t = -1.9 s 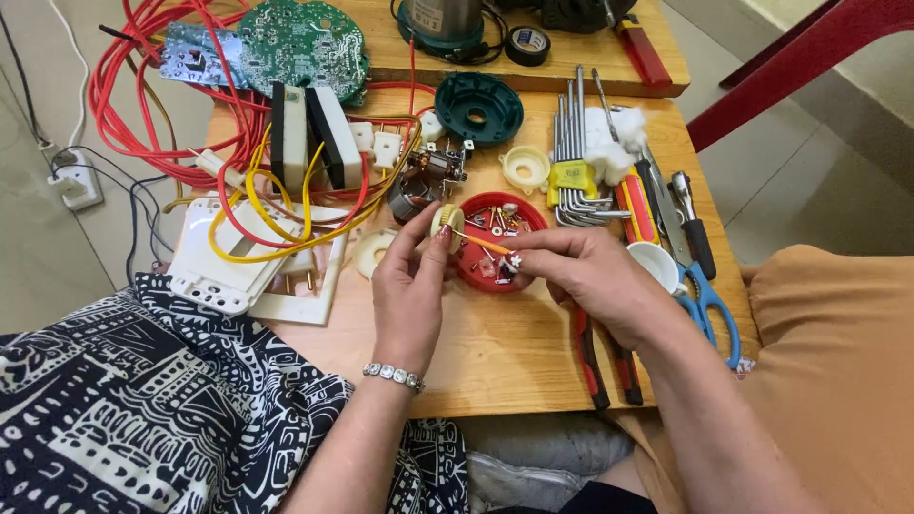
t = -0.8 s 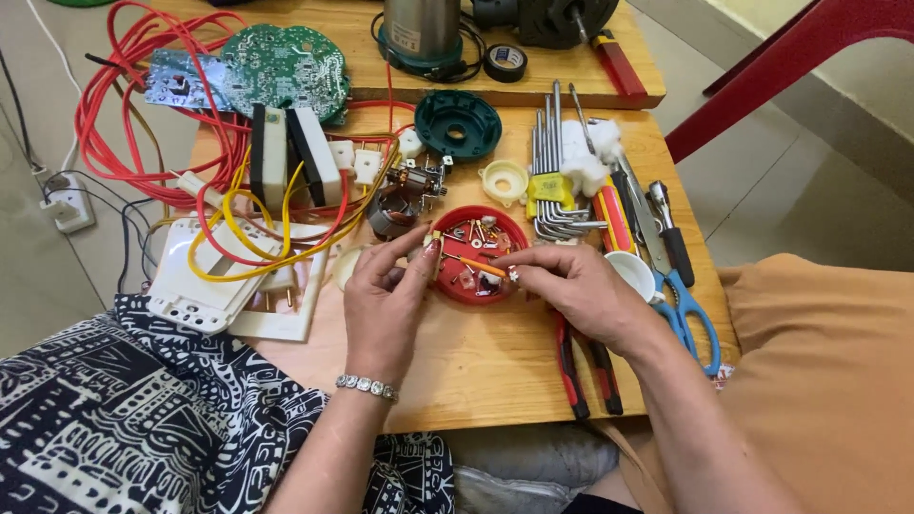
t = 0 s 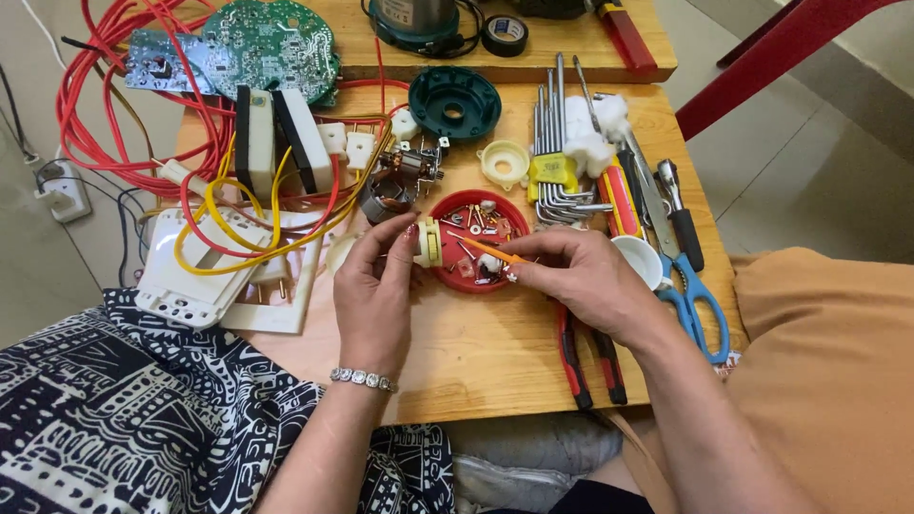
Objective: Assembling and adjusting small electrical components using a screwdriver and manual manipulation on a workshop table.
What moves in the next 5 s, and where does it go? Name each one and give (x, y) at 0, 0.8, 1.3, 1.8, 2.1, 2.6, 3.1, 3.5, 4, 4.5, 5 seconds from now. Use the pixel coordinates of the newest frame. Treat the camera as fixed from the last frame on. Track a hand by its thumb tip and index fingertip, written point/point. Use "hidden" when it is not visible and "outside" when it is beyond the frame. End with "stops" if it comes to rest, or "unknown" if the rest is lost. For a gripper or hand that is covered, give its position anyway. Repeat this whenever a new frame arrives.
round cream plastic gear housing: (427, 243) (393, 233) (408, 230) (425, 234) (411, 236) (405, 244) (408, 266) (408, 271) (417, 275) stops
small orange screwdriver: (496, 253) (495, 248) (486, 243) (485, 239) (481, 243) (490, 233) (440, 249) (430, 236) (435, 245) (438, 249) (441, 252)
left hand: (412, 235)/(414, 219) (347, 218)/(383, 212) (385, 226)/(395, 217) (417, 234)/(407, 214) (412, 239)/(395, 216) (392, 230)/(391, 216) (441, 243)/(436, 250) (410, 226)/(413, 241) (423, 233)/(423, 240) (429, 236)/(425, 238) (461, 253)/(462, 258)
right hand: (514, 281)/(506, 255) (516, 271)/(511, 255) (510, 269)/(500, 256) (517, 255)/(503, 244) (512, 259)/(497, 243) (512, 265)/(504, 213) (475, 281)/(474, 252) (493, 248)/(485, 257) (502, 240)/(491, 279) (507, 244)/(497, 275) (476, 262)/(465, 269)

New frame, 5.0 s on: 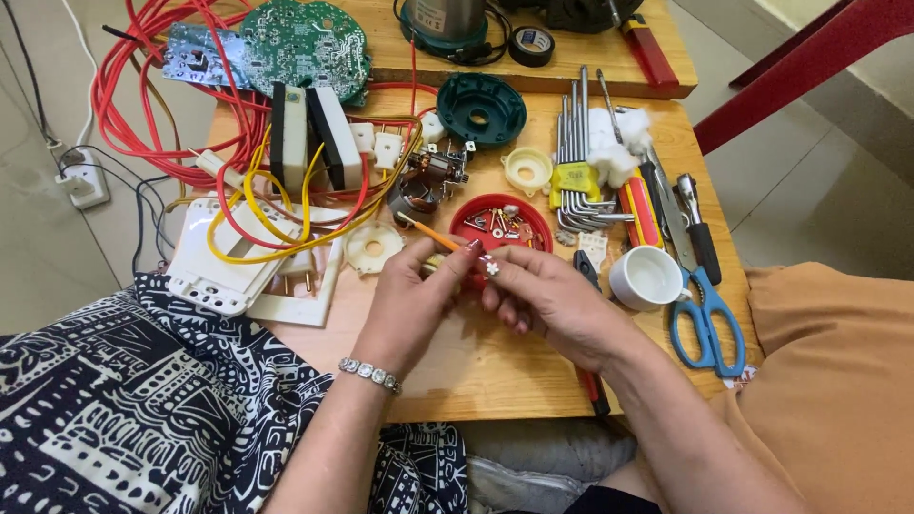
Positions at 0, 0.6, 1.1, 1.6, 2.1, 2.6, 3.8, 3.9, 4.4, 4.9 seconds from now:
round cream plastic gear housing: (434, 266) (421, 234) (428, 237) (423, 233) (427, 237) (426, 230) (431, 230) (432, 231) (434, 246) (433, 245)
small orange screwdriver: (457, 248) (492, 243) (484, 249) (491, 251) (480, 251) (478, 251) (489, 263) (494, 261) (480, 252) (469, 262)
left hand: (478, 250)/(477, 255) (389, 218)/(407, 214) (406, 217)/(413, 206) (383, 223)/(409, 213) (413, 218)/(410, 204) (396, 224)/(416, 225) (424, 229)/(422, 209) (424, 229)/(422, 209) (415, 239)/(422, 236) (410, 238)/(420, 238)
right hand: (492, 260)/(480, 266) (510, 248)/(502, 256) (506, 252)/(488, 247) (512, 253)/(490, 249) (504, 263)/(484, 258) (500, 263)/(482, 266) (513, 274)/(495, 281) (521, 273)/(502, 281) (504, 268)/(489, 265) (492, 272)/(475, 258)

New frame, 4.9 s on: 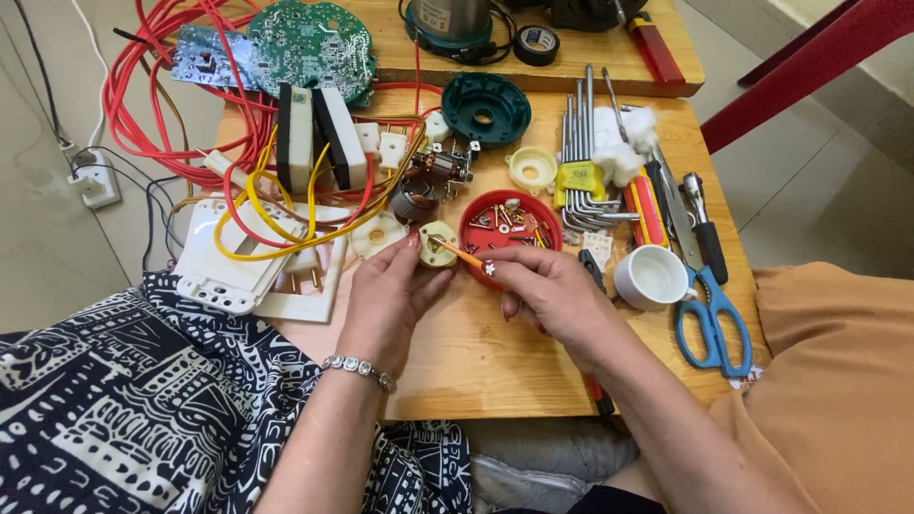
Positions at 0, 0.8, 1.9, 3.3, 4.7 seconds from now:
left hand: (413, 237)/(424, 238) (422, 240)/(428, 236) (439, 247)/(430, 217) (423, 243)/(421, 217) (424, 245)/(424, 218)

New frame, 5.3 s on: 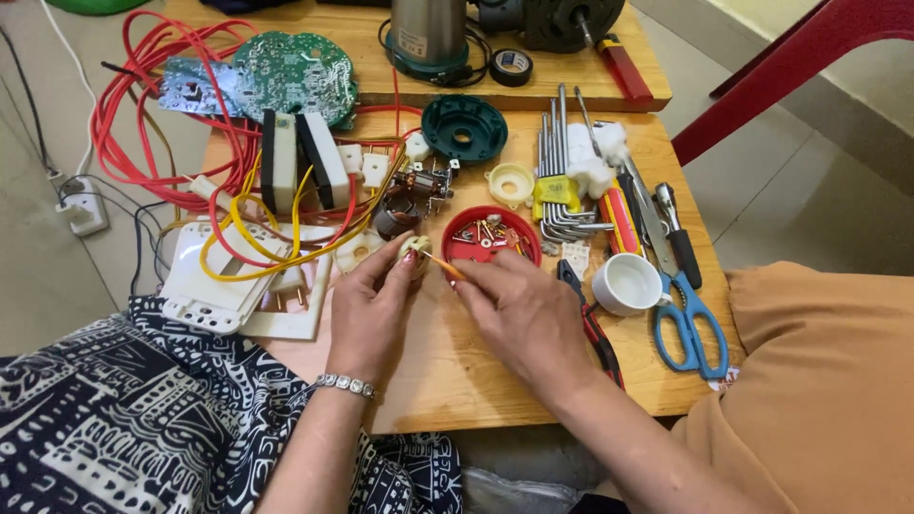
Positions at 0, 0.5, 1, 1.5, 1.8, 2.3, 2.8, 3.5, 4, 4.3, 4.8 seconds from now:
left hand: (408, 257)/(408, 233) (402, 251)/(407, 228) (402, 252)/(402, 226) (395, 249)/(397, 237) (381, 245)/(397, 241) (376, 237)/(402, 245) (395, 248)/(401, 238) (404, 252)/(404, 233) (417, 258)/(408, 232) (413, 265)/(409, 231) (410, 263)/(406, 230)

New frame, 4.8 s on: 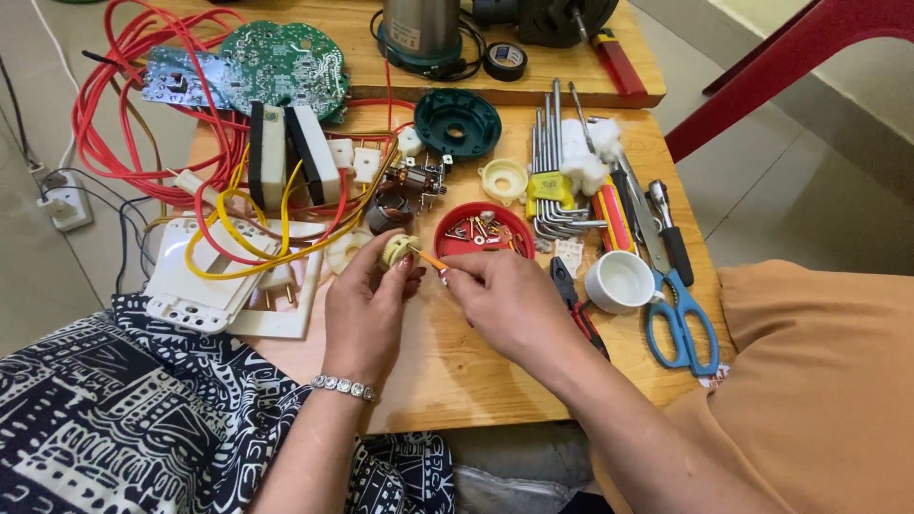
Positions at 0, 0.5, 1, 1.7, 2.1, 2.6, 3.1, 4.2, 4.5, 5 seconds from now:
small orange screwdriver: (437, 264) (443, 267) (460, 266) stops
left hand: (403, 260)/(399, 227) (406, 263)/(404, 232) (425, 272)/(403, 228) (427, 262)/(410, 235) stops
right hand: (453, 280)/(440, 270) (460, 284)/(441, 265) (465, 288)/(449, 263) (475, 293)/(458, 264) stops

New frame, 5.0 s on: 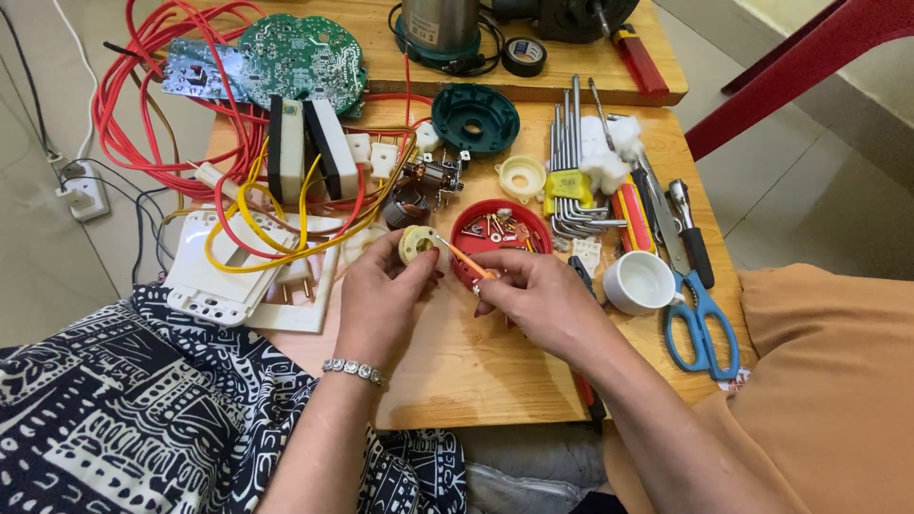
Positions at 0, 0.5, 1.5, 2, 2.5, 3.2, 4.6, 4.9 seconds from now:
small orange screwdriver: (474, 266) (475, 262) (476, 259) (483, 266) (467, 264) (457, 264) (449, 258) (459, 253)
left hand: (436, 256)/(418, 235) (430, 250)/(411, 235) (439, 256)/(425, 231) (440, 263)/(427, 228) (430, 256)/(426, 222) (428, 259)/(421, 228) (426, 259)/(419, 231) (416, 245)/(404, 235)
right hand: (489, 292)/(473, 263) (485, 285)/(470, 257) (487, 286)/(472, 257) (490, 283)/(477, 261) (481, 275)/(467, 254) (474, 279)/(459, 263) (482, 287)/(454, 262) (474, 270)/(450, 245)

